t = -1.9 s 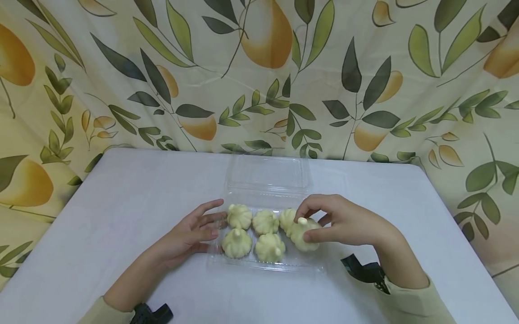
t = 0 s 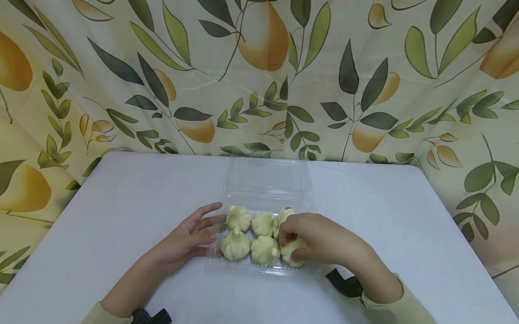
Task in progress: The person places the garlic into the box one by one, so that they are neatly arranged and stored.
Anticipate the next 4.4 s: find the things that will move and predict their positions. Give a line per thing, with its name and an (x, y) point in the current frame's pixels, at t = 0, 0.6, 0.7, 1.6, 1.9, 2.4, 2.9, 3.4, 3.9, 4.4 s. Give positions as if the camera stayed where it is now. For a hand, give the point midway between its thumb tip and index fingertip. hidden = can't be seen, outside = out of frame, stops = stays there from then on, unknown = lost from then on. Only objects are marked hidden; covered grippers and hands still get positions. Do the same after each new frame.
white garlic bulb: (294, 252) (300, 262) stops
clear plastic clamshell box: (264, 230) (264, 230) (264, 230) (268, 235) (269, 234) (272, 227) (274, 224) stops
left hand: (228, 220) (227, 220) (229, 220) (231, 222) (231, 222) (233, 224) (233, 221) (231, 215) (228, 208) (230, 208)
right hand: (299, 253) (321, 191) (325, 182) (329, 182) (332, 181) (332, 180) (333, 182) (334, 187) (332, 192) (334, 202)

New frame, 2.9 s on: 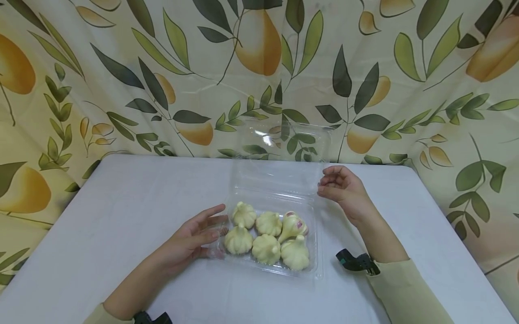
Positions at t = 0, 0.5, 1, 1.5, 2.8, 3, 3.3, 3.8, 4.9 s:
left hand: (231, 220) (229, 214) (226, 208) (228, 208) (232, 222) (231, 231) (231, 234) (230, 239) (229, 249)
right hand: (328, 182) (330, 187) (327, 191) (330, 201) (336, 224) (335, 227) (336, 224) (338, 261) (333, 264)

